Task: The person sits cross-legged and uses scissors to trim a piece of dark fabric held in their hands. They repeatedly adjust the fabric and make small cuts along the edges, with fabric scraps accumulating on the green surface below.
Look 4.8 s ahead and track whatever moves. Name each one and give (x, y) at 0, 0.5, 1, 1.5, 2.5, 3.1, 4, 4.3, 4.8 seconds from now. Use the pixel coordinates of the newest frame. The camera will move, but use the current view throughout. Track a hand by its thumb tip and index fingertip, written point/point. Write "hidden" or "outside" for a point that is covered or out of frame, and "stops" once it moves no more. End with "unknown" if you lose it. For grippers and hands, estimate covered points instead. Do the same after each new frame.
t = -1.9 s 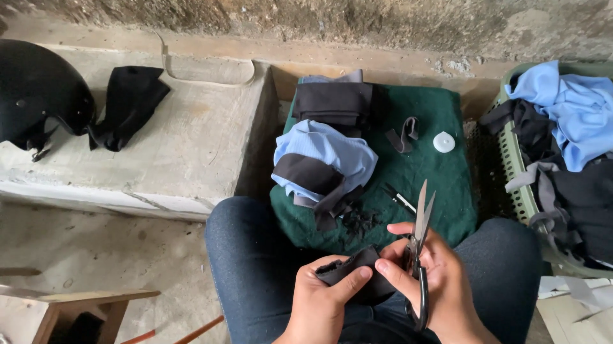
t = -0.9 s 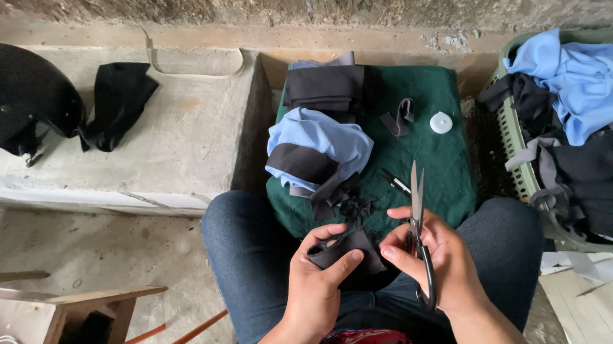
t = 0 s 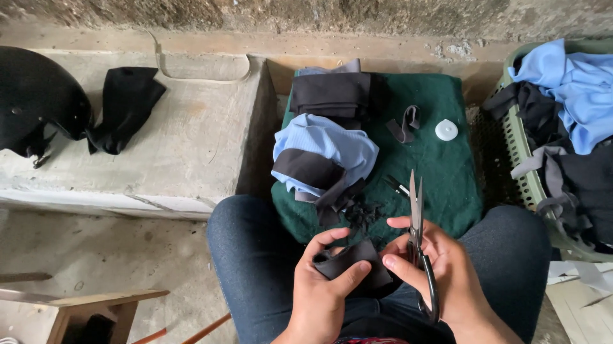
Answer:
black-handled scissors: (418, 241) (406, 250) (428, 245) (433, 248) (424, 243) (429, 245) (420, 247) (408, 294) (392, 295)
folded dark fabric piece: (354, 263) (346, 264) (350, 269) (343, 263) (347, 266) (342, 264) (355, 269) (335, 253) (334, 252)
left hand: (367, 263)/(348, 233) (360, 266)/(345, 234) (361, 267)/(345, 238) (352, 262)/(333, 235) (358, 265)/(337, 239) (352, 265)/(330, 237) (367, 273)/(343, 233) (349, 256)/(325, 223) (350, 254)/(326, 225)
right hand: (387, 258)/(390, 225) (373, 267)/(378, 230) (390, 264)/(396, 232) (395, 264)/(401, 236) (393, 264)/(392, 236) (399, 265)/(399, 237) (386, 265)/(391, 232) (414, 334)/(379, 278) (396, 339)/(367, 280)

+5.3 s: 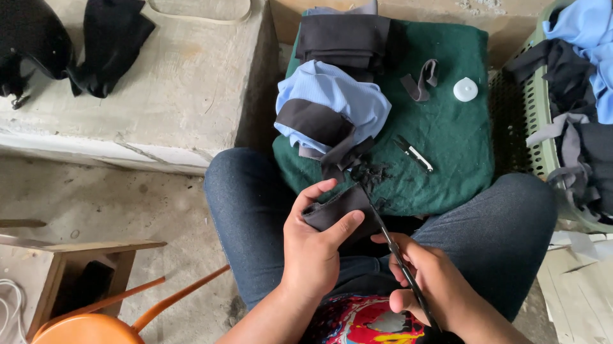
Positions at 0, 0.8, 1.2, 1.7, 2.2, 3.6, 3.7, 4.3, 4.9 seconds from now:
right hand: (397, 295)/(373, 239) (386, 292)/(381, 253) (382, 283)/(383, 254) (373, 272)/(387, 259) (372, 271)/(387, 260) (369, 275)/(388, 263) stops

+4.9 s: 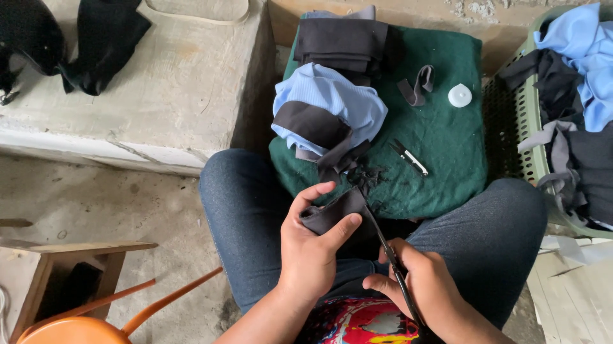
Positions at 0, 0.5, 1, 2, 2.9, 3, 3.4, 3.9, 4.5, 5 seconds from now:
folded dark fabric piece: (338, 213) (338, 213) (345, 218) (347, 221) (348, 222) (348, 222) (348, 221) (348, 221) (349, 225) (351, 227)
left hand: (357, 217)/(334, 188) (357, 216)/(335, 188) (362, 221)/(339, 191) (365, 223)/(343, 195) (366, 224)/(346, 195) (365, 224)/(345, 195) (365, 224)/(345, 195) (366, 224)/(345, 195) (369, 228)/(349, 196) (371, 229)/(353, 198)
right hand: (363, 281)/(385, 263) (362, 282)/(385, 263) (382, 295)/(375, 257) (374, 285)/(378, 257) (370, 285)/(381, 259) (370, 285)/(381, 259) (369, 283)/(382, 260) (364, 280)/(383, 260) (381, 289)/(377, 256) (378, 285)/(381, 258)

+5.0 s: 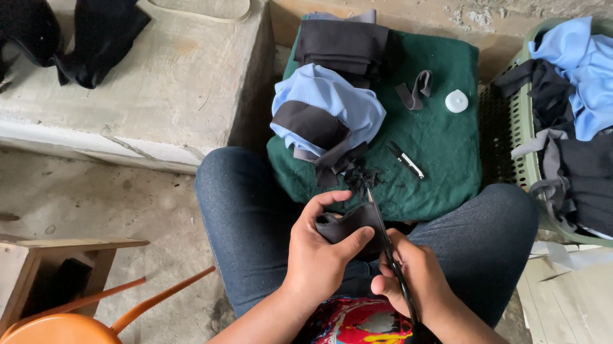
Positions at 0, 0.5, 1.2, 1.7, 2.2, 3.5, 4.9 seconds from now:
black-handled scissors: (389, 252) (389, 254) (389, 255) (395, 251) (395, 258) (425, 243) (457, 218)
folded dark fabric piece: (349, 226) (350, 227) (350, 227) (347, 224) (353, 228) (369, 246) (389, 234)
left hand: (369, 229)/(351, 198) (367, 230)/(351, 199) (368, 230)/(352, 199) (366, 225)/(346, 194) (372, 234)/(354, 198) (387, 256)/(374, 210) (370, 234)/(355, 228)
right hand: (374, 285)/(376, 258) (370, 283)/(376, 257) (368, 283)/(380, 259) (402, 287)/(377, 252) (391, 294)/(382, 270) (410, 274)/(399, 226) (414, 226)/(427, 204)

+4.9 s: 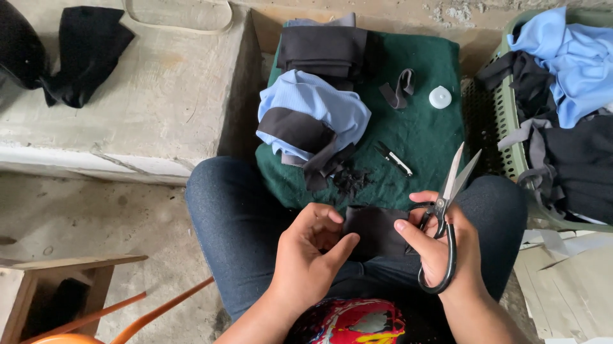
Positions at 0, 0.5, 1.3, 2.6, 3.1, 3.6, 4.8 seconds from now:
black-handled scissors: (442, 212) (416, 219) (427, 213) (442, 217) (449, 216) (445, 206) (402, 267)
folded dark fabric piece: (375, 233) (366, 232) (374, 222) (372, 242) (377, 250) (375, 249) (334, 219)
left hand: (356, 234)/(340, 229) (364, 239)/(352, 236) (356, 228)/(345, 213) (383, 265)/(394, 268) (384, 273)/(396, 256) (386, 272)/(393, 260) (356, 246)/(346, 215)
right hand: (401, 223)/(412, 200) (379, 227)/(389, 205) (387, 220)/(398, 198) (408, 239)/(409, 204) (400, 233)/(412, 202) (396, 222)/(409, 194) (408, 312)/(378, 259)

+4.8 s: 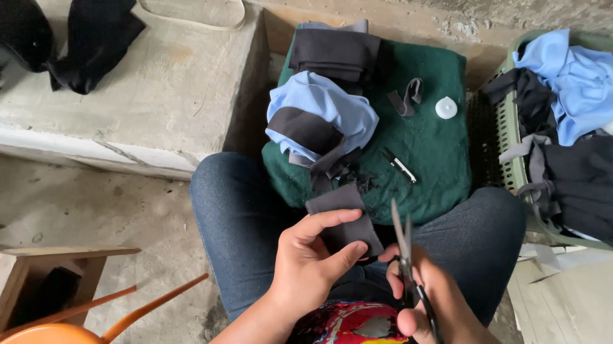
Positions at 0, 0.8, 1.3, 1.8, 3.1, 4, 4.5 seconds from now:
black-handled scissors: (407, 269) (387, 265) (385, 266) (384, 266) (435, 235) (429, 232) (380, 259)
folded dark fabric piece: (344, 218) (334, 206) (337, 210) (335, 211) (355, 224) (343, 216) (325, 205)
left hand: (365, 246)/(356, 214) (355, 231)/(350, 218) (356, 234)/(352, 216) (355, 232)/(351, 213) (371, 251)/(366, 225) (365, 238)/(353, 210) (350, 226)/(334, 198)
right hand: (414, 312)/(381, 261) (365, 309)/(370, 267) (380, 306)/(366, 266) (385, 305)/(365, 266) (393, 251)/(401, 216) (398, 236)/(398, 214) (379, 300)/(361, 254)

